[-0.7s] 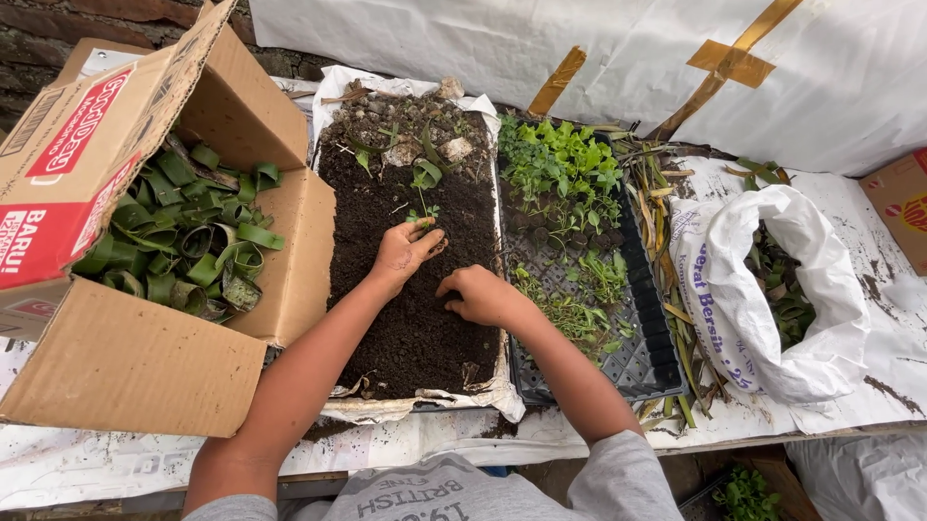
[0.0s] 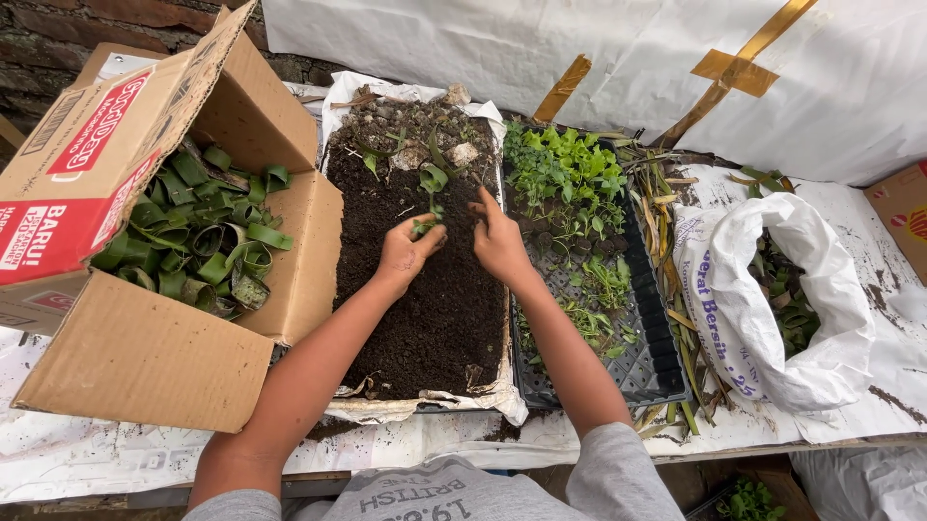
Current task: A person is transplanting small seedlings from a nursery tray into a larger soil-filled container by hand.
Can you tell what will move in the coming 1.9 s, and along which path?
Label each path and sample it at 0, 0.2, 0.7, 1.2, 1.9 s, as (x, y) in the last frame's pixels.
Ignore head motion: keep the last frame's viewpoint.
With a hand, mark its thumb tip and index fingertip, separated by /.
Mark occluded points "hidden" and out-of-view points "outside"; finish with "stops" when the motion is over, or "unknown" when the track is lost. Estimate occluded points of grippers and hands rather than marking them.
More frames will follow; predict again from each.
small green seedling: (424, 223) (401, 210) (404, 206) (415, 205) (424, 207)
left hand: (446, 224)/(435, 215) (421, 211)/(412, 211) (425, 211)/(412, 211) (429, 214)/(420, 212) (432, 218)/(425, 215)
right hand: (483, 227)/(482, 188) (456, 228)/(461, 188) (452, 229)/(445, 221) (439, 224)/(451, 177) (429, 234)/(442, 178)

